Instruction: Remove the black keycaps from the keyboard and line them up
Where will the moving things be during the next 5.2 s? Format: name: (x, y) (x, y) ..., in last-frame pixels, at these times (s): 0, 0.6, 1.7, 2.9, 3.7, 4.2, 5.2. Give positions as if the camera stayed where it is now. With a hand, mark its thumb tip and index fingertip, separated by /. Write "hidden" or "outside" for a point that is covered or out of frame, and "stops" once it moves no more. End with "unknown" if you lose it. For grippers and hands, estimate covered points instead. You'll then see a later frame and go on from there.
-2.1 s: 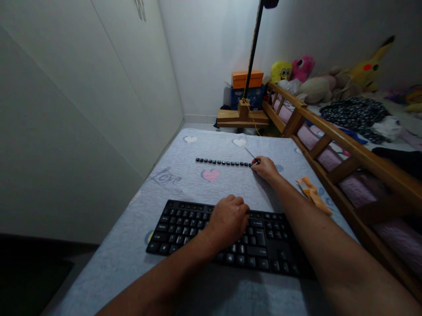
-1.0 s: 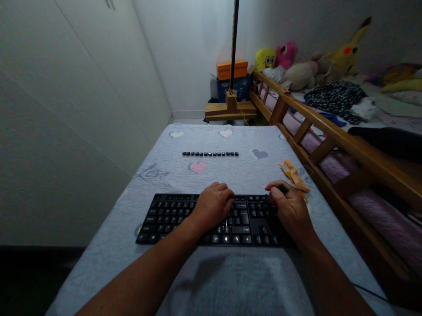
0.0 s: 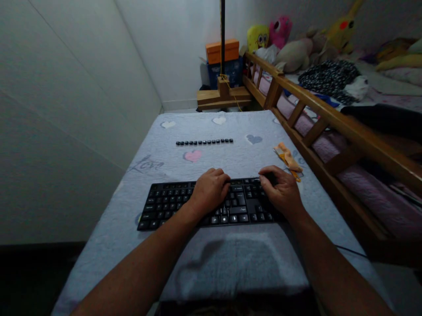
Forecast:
black-handled wire keycap puller: (271, 178) (264, 183) (264, 183) (263, 179) (259, 180) (260, 183) (260, 185)
left hand: (229, 185)/(229, 184) (238, 186)/(239, 185) stops
right hand: (262, 177)/(259, 177) (255, 183)/(254, 183) (256, 184)/(255, 184) (256, 179)/(254, 182) (253, 181)/(250, 183) stops

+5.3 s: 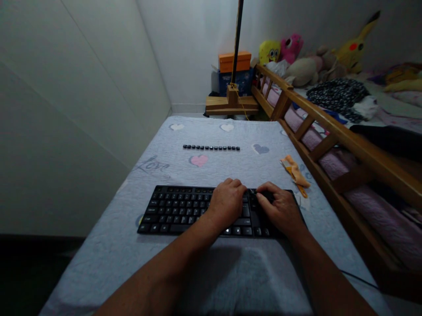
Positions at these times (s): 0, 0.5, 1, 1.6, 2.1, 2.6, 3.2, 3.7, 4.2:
black-handled wire keycap puller: (267, 195) (272, 192) (269, 184) (268, 190) (269, 191) (269, 190) (269, 189) (269, 189) (269, 186)

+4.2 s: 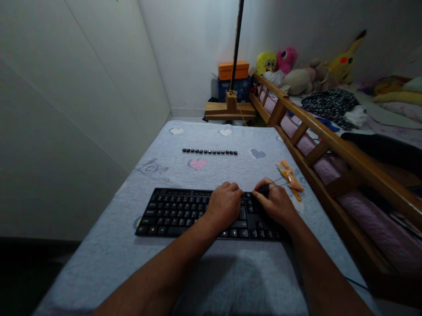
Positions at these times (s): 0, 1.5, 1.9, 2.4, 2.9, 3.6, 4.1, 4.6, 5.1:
black-handled wire keycap puller: (264, 190) (259, 196) (260, 196) (264, 195) (268, 194) (262, 195) stops
right hand: (255, 192)/(256, 192) (251, 195)/(251, 198) (252, 196)/(252, 198) (255, 195)/(256, 195) (258, 195)/(259, 194) (256, 196)/(253, 197) (257, 198)/(252, 200) (256, 196)/(254, 196) (256, 196)/(251, 200)

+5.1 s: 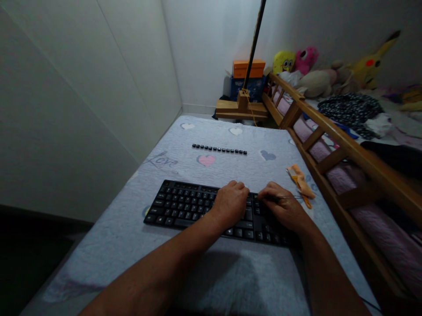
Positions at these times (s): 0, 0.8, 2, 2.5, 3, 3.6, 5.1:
black-handled wire keycap puller: (271, 198) (272, 193) (272, 195) (272, 189) (272, 191) (271, 190) (271, 194)
right hand: (265, 198)/(259, 201) (262, 195)/(261, 194) (262, 196)/(261, 194) (261, 193)/(261, 193) (262, 194)/(261, 194) stops

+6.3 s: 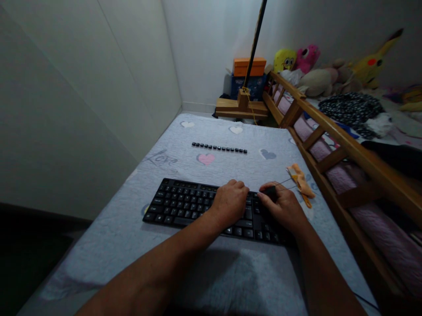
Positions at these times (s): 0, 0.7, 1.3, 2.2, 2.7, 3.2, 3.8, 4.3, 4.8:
left hand: (244, 197)/(246, 197) (244, 197)/(246, 198) (243, 198)/(246, 198) (236, 192)/(238, 193) stops

